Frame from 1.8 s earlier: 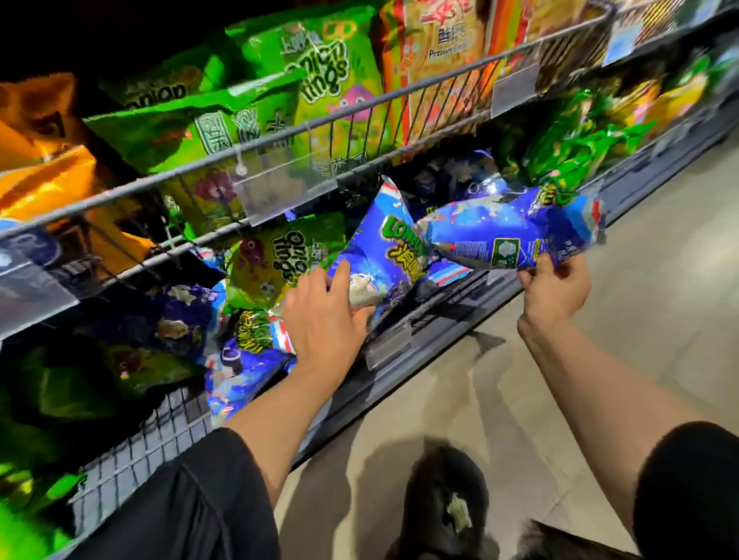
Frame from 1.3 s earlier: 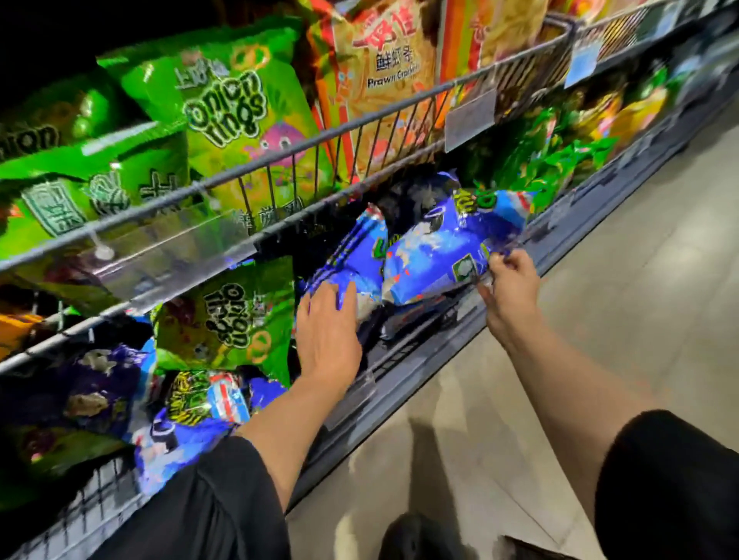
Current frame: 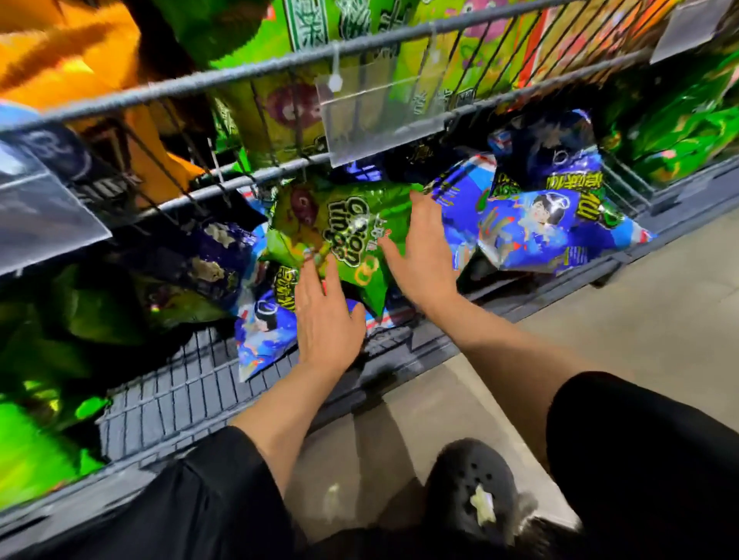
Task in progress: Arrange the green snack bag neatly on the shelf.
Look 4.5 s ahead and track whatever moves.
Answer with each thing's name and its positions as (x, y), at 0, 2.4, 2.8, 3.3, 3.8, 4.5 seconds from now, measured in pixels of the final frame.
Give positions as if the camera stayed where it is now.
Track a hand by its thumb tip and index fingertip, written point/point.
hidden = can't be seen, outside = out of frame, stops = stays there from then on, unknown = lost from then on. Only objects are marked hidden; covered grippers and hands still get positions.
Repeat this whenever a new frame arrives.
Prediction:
green onion rings bag: (344, 234) (120, 359) (139, 334) (131, 366) (122, 364) (135, 326)
blue Lonely God snack bag: (208, 261) (247, 259) (355, 234) (359, 223) (369, 234) (369, 234)
left hand: (357, 304)/(326, 254) (81, 347)/(62, 352) (82, 321)/(72, 338) (81, 359)/(85, 380) (113, 356)/(111, 368) (140, 357)/(113, 358)
right hand: (383, 237)/(412, 197) (243, 264)/(254, 260) (356, 216)/(388, 230) (303, 299)/(305, 257) (142, 393)/(169, 352) (149, 334)/(183, 328)

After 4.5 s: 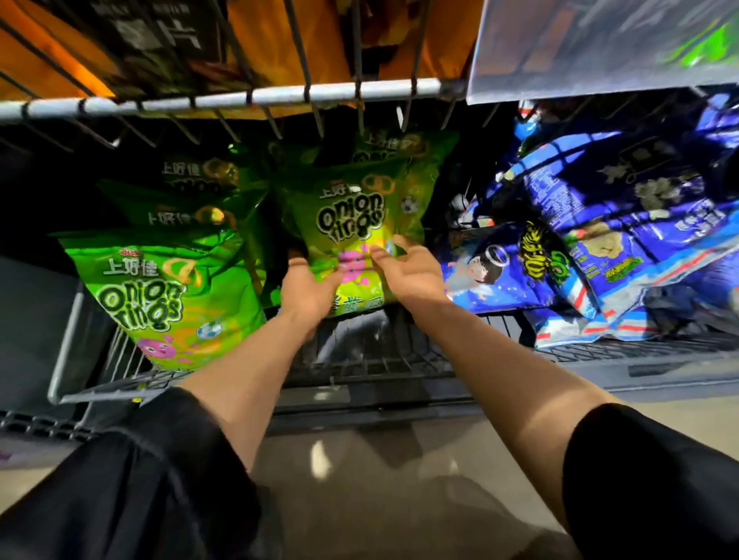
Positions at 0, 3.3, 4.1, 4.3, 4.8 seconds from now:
green onion rings bag: (352, 234) (327, 272) (330, 267) (340, 256) (344, 240)
green onion rings bag: (398, 156) (379, 171) (365, 161) (369, 154) (369, 154)
left hand: (352, 269)/(319, 259) (349, 293)/(284, 255) (355, 294)/(293, 235) (351, 283)/(296, 219) (318, 295)/(301, 241)
right hand: (368, 248)/(387, 253) (395, 234)/(384, 237) (397, 201)/(401, 207) (369, 221)/(385, 222) (359, 244)/(412, 206)

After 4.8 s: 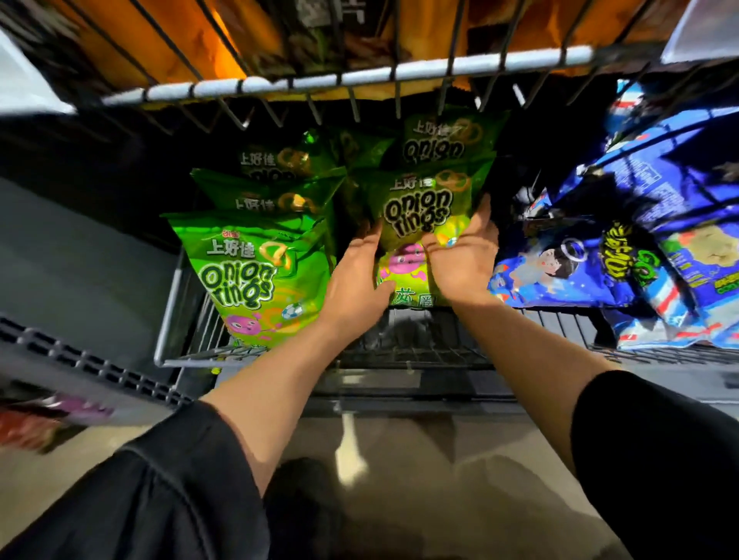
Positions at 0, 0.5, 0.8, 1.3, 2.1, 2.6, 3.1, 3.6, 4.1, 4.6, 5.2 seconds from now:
green onion rings bag: (418, 229) (420, 181) stops
green onion rings bag: (256, 277) (253, 279) (280, 250) (437, 266) (431, 265) stops
green onion rings bag: (271, 199) (271, 199) (271, 199) (271, 199) (282, 234) (275, 268) (260, 262) (251, 260) (245, 271) (230, 386) (186, 473)
left hand: (389, 282)/(374, 229) (258, 310)/(191, 282) (297, 286)/(243, 237) (418, 314)/(394, 235) (273, 277)/(250, 250) (273, 298)/(251, 266) (318, 275)/(215, 241) (277, 268)/(196, 231) (285, 259)/(143, 189) (231, 406)/(160, 326) (201, 474)/(129, 393)
right hand: (428, 234)/(485, 197) (279, 307)/(307, 285) (315, 266)/(331, 255) (459, 270)/(489, 261) (304, 253)/(329, 261) (303, 273)/(331, 267) (306, 247)/(309, 244) (308, 246)/(329, 241) (298, 237)/(307, 223) (293, 295)/(284, 307) (304, 259)/(294, 273)

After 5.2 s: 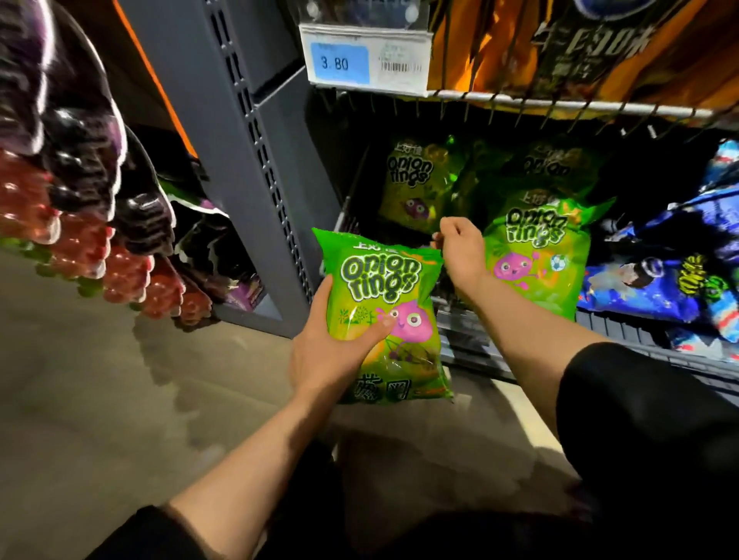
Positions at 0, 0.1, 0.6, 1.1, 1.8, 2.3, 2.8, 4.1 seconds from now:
green onion rings bag: (383, 318) (384, 331) (401, 401) (399, 363) (390, 342) (389, 340) (388, 345) (354, 298)
green onion rings bag: (416, 185) (416, 185) (416, 185) (416, 185) (420, 182) (416, 200) (412, 218) (416, 198)
left hand: (394, 319)/(334, 274) (397, 332)/(336, 286) (416, 410)/(356, 347) (401, 390)/(369, 330) (391, 358)/(353, 307) (387, 358)/(354, 311) (389, 359)/(357, 311) (361, 326)/(305, 284)
right hand: (441, 224)/(432, 232) (446, 230)/(439, 239) (437, 257)/(436, 261) (431, 245)/(447, 233) (420, 220)/(431, 221) unknown

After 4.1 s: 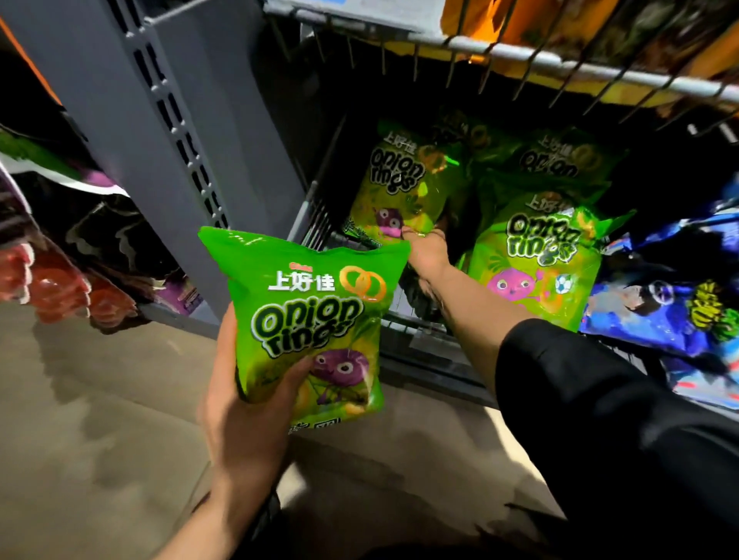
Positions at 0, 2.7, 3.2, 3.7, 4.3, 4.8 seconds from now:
green onion rings bag: (312, 329) (295, 311) (294, 309) (297, 310) (401, 209) (383, 229)
green onion rings bag: (398, 188) (376, 182) (386, 181) (396, 180) (401, 164) (404, 150)
left hand: (320, 361)/(247, 301) (319, 346)/(231, 297) (320, 346)/(231, 299) (309, 344)/(230, 294) (406, 212)/(363, 154) (378, 254)/(347, 210)
right hand: (403, 224)/(418, 236) (420, 175)/(431, 173) unknown

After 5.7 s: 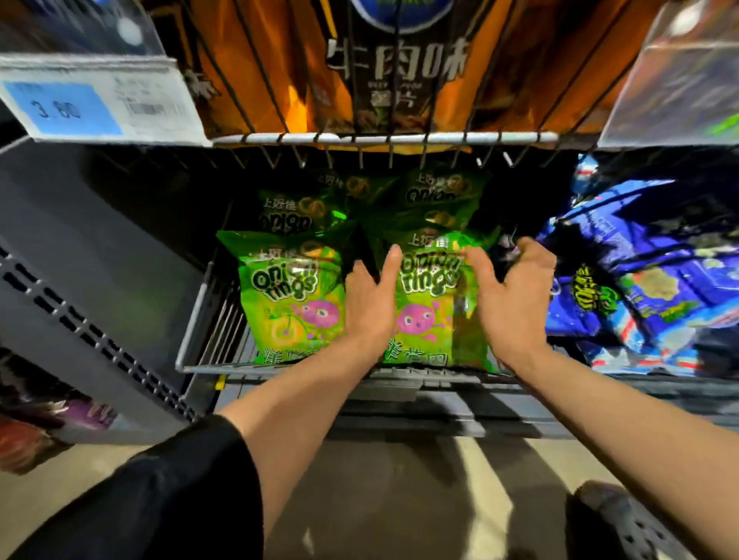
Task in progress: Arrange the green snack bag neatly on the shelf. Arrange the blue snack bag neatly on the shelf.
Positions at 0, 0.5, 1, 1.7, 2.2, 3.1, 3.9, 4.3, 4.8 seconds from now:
green onion rings bag: (430, 294) (443, 296) (438, 296) (480, 300) (480, 300) (480, 300) (480, 300) (480, 300) hidden
blue Lonely God snack bag: (664, 254) (664, 254) (664, 254) (679, 247) (653, 255) (553, 281) (541, 306) (525, 293) (482, 312)
left hand: (399, 246)/(366, 255) (452, 293)/(427, 276) (441, 281)/(394, 280) (649, 322)/(622, 315) (687, 285)/(647, 274) (492, 302)/(598, 346) (538, 345)/(549, 333) (599, 272)/(551, 268) (549, 288)/(495, 273)
right hand: (471, 247)/(511, 247) (443, 290)/(458, 268) (449, 293)/(496, 272) outside (706, 278)/outside (728, 299)/(711, 293) (657, 299)/(647, 297) (623, 292)/(587, 302) (628, 308)/(651, 301)

